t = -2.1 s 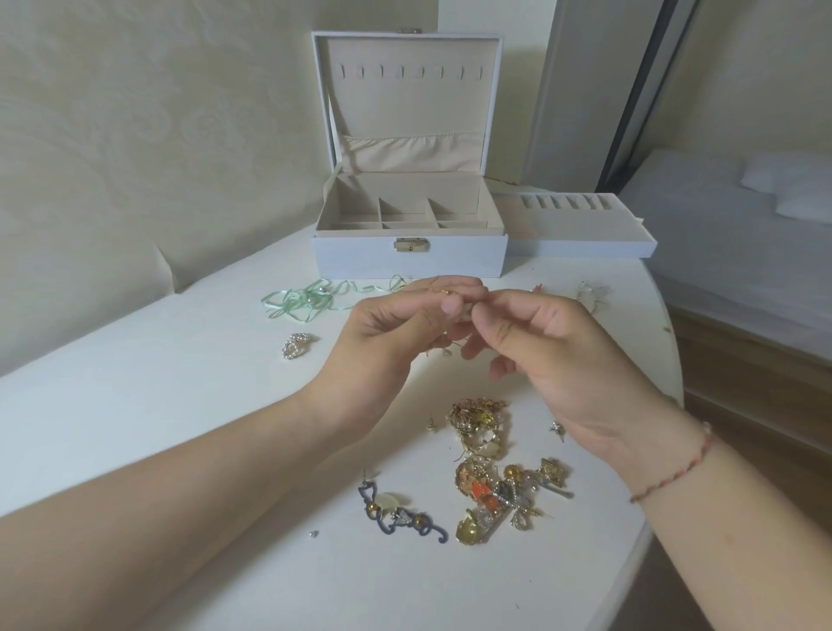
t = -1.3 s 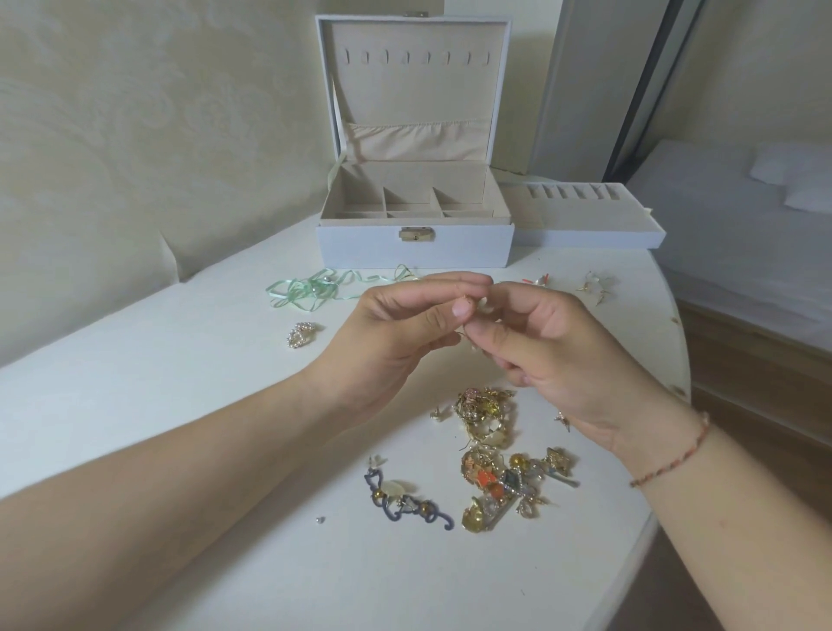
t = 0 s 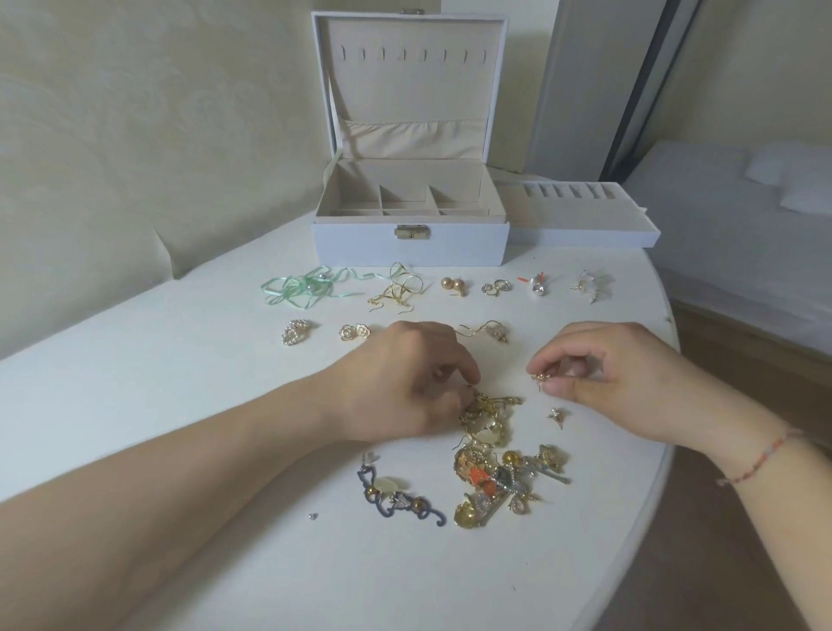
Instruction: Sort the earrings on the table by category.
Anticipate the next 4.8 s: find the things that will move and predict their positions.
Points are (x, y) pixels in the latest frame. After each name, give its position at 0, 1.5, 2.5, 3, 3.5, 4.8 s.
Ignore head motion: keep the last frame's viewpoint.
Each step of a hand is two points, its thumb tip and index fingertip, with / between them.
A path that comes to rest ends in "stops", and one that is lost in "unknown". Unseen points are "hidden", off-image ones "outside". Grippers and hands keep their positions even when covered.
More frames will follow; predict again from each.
white flower and pearl earrings: (486, 411) (486, 411) (478, 415) (489, 403) (493, 348) (513, 341)
left hand: (467, 392)/(479, 384) (438, 409)/(442, 401) (473, 413)/(462, 407) (461, 407)/(467, 408) (482, 391)/(489, 377) (469, 388)/(480, 393)
right hand: (538, 391)/(528, 381) (490, 395)/(494, 396) (480, 402)/(484, 408) (492, 371)/(494, 384) (499, 318)/(498, 327) (523, 315)/(508, 310)

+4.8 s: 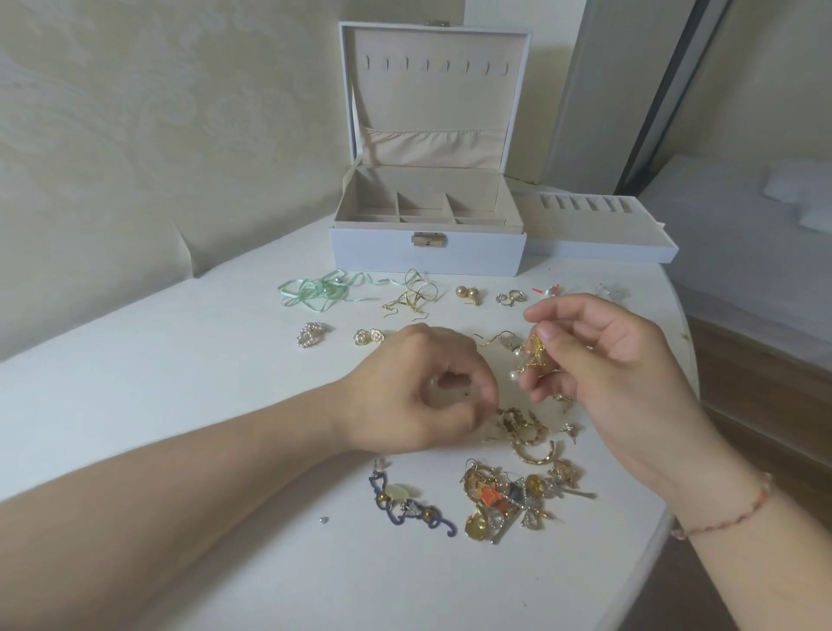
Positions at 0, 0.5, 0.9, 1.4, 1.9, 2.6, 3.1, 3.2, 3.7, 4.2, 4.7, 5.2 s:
white flower and pearl earrings: (530, 354) (495, 323) (481, 342) (488, 345) (554, 293) (559, 331) (563, 337) stops
gold pearl hoop earring: hidden (507, 430) (507, 430) (507, 430) (507, 430) (507, 430) (507, 430) (507, 430) (513, 424) (521, 426) (540, 412) (537, 382)
gold pearl hoop earring: (534, 450) (534, 450) (534, 450) (534, 450) (534, 450) (534, 450) (534, 450) (534, 450) (534, 450) (544, 452) (555, 455) (560, 462)
gold filigree flower earrings: hidden (518, 422) (518, 422) (518, 422) (518, 422) (518, 422) (518, 422) (518, 422) (505, 419) (504, 415) (495, 429) (495, 429)
left hand: (483, 398)/(493, 404) (470, 341)/(491, 302) (475, 356)/(499, 332) (485, 353)/(492, 329) (478, 351)/(482, 305) (447, 352)/(479, 345) (482, 417)/(492, 408) (489, 426)/(495, 420) (486, 433)/(490, 433) (469, 406)/(476, 411) (485, 392)/(490, 381) (487, 387)/(489, 382)
right hand: (539, 327)/(525, 321) (515, 331)/(507, 302) (515, 336)/(497, 307) (492, 368)/(474, 332) (558, 281)/(549, 276) (550, 330)/(542, 318) (533, 401)/(543, 397) (525, 437)/(529, 421) (518, 421)/(533, 425) (517, 453)/(528, 447) (530, 385)/(532, 405) (538, 356)/(538, 371)

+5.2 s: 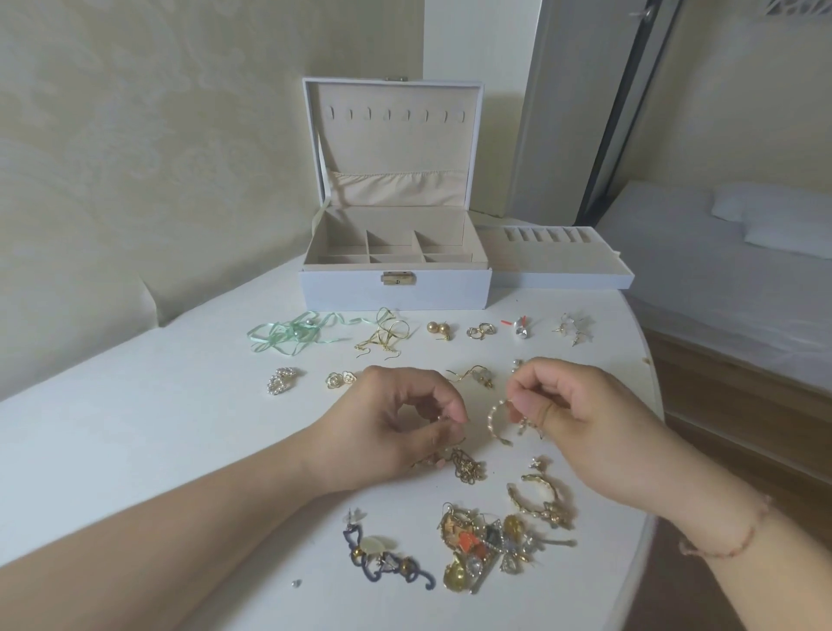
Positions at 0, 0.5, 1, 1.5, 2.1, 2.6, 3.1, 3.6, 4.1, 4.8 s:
amber gem stud earring: (537, 430) (537, 430) (537, 430) (537, 430) (537, 430) (537, 430) (524, 429) (536, 429) (455, 400) (456, 402)
gold pearl hoop earring: (504, 422) (528, 474) (525, 485) (512, 490) (585, 355) (576, 371) stops
gold pearl hoop earring: (533, 496) (533, 496) (524, 501) (508, 500) (589, 359) (579, 374) stops
left hand: (459, 426)/(461, 422) (465, 435)/(475, 441) (467, 444)/(483, 430) (466, 443)/(482, 431) (444, 428)/(480, 414) (431, 413)/(461, 399) (436, 438)/(468, 424) (428, 455)/(464, 450) (463, 410)/(457, 409) (460, 406)/(450, 414)
right hand: (506, 393)/(507, 408) (544, 454)/(530, 482) (547, 534)/(535, 511) (533, 514)/(535, 521) (592, 365)/(594, 372) (593, 392)/(570, 369) (528, 439)/(517, 418) (533, 442)/(522, 421) (462, 411)/(446, 363) (515, 497)/(515, 514)

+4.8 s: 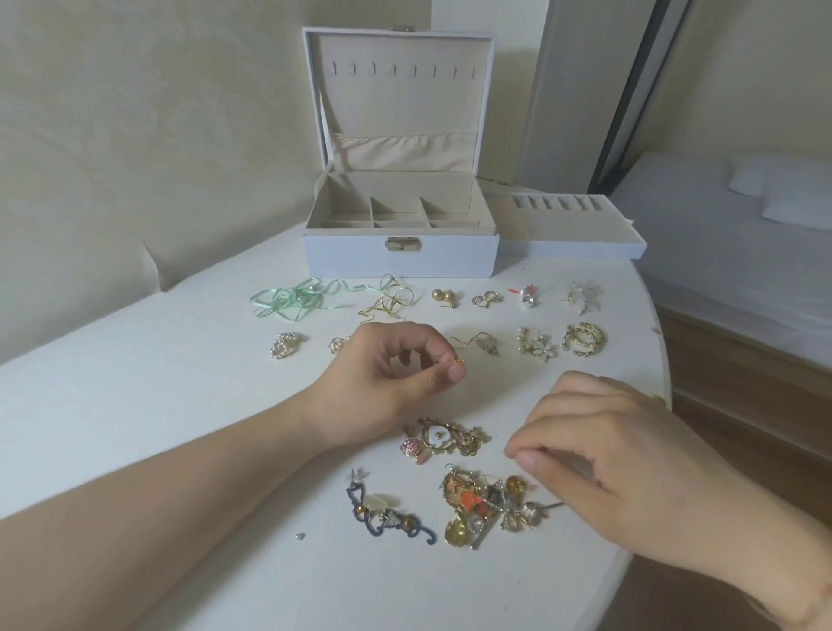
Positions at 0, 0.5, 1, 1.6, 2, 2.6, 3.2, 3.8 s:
amber gem stud earring: (460, 363) (463, 367) (466, 386) (432, 411) hidden hidden (246, 397) (246, 397)
amber gem stud earring: (515, 487) (511, 476) (474, 390) (444, 389) hidden hidden (266, 387) (266, 387)
gold filigree flower earrings: (472, 441) (472, 441) (472, 441) (472, 441) (472, 441) (472, 441) (490, 403) (480, 345)
left hand: (465, 369)/(454, 378) (469, 375)/(460, 378) (472, 404)/(470, 393) (441, 391)/(432, 410) unknown
right hand: (518, 457)/(518, 475) (507, 476)/(514, 483) (467, 378)/(465, 382) (478, 359)/(472, 344) (496, 361)/(491, 355) (485, 428)/(479, 418) (486, 385)/(486, 403) (490, 331)/(478, 344)

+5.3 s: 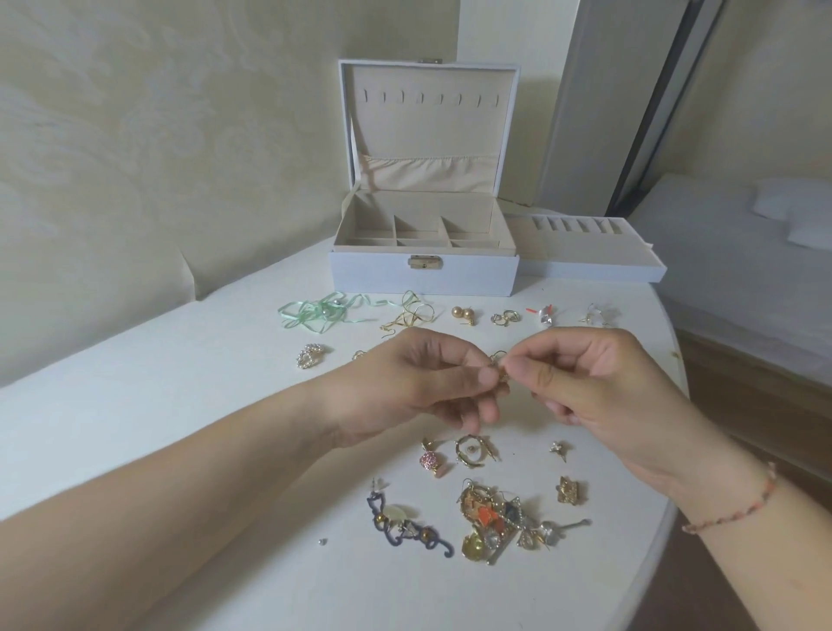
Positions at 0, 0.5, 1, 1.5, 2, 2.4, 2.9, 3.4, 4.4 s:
gold filigree flower earrings: (501, 371) (368, 379) hidden hidden hidden hidden hidden hidden hidden
pink beaded earring: (432, 459) (432, 459) (432, 459) (436, 460) (438, 407) (442, 396) (440, 402) (447, 404) (452, 406)
orange and gold star earrings: (482, 509) (482, 509) (482, 509) (482, 509) (482, 509) (461, 531) (496, 490) (506, 466) (456, 500)
left hand: (491, 378)/(497, 399) (377, 370)/(367, 378) (385, 413)/(390, 399) (435, 464)/(452, 472) (438, 423)/(445, 420) (443, 405)/(451, 409) (438, 412)/(448, 415) (449, 408)/(460, 413) (458, 410)/(470, 413)
right hand: (508, 370)/(500, 373) (519, 369)/(510, 376) (490, 406)/(489, 402) (502, 405)/(498, 404) (518, 470)/(513, 466) (470, 568)/(453, 543) (504, 462)/(497, 448) (517, 439)/(522, 414) (553, 451)/(543, 447)

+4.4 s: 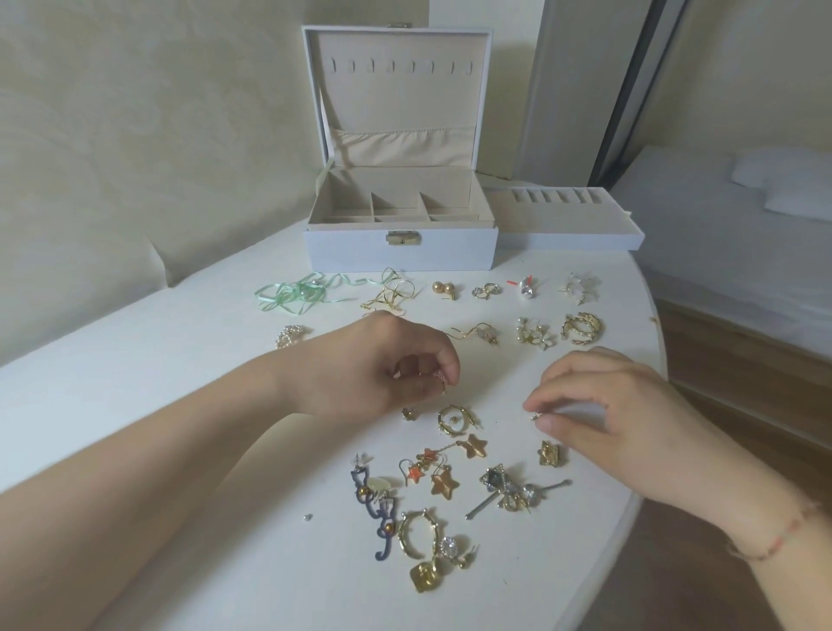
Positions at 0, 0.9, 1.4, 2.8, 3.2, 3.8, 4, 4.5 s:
pink beaded earring: (433, 379) (432, 382) (436, 379) (428, 362) (425, 360) (399, 369) (374, 404) (340, 448)
gold square gem earring: (551, 454) (551, 454) (551, 454) (551, 454) (551, 454) (562, 396) (563, 399) hidden
dark gem silver bar earring: (495, 480) (495, 480) hidden (490, 454) stops
left hand: (439, 383)/(451, 385) (436, 386)/(451, 392) (429, 376)/(454, 383) (430, 357)/(445, 363) (428, 351)/(442, 359) (403, 352)/(413, 369) (383, 390)/(399, 403) (351, 456)/(353, 434)
right hand: (534, 417)/(524, 414) (504, 420)/(495, 429) (403, 535)/(390, 480) (531, 465)/(500, 439) (561, 461)/(530, 447) (557, 407)/(554, 395) (559, 407)/(550, 382) (477, 416)/(446, 393)

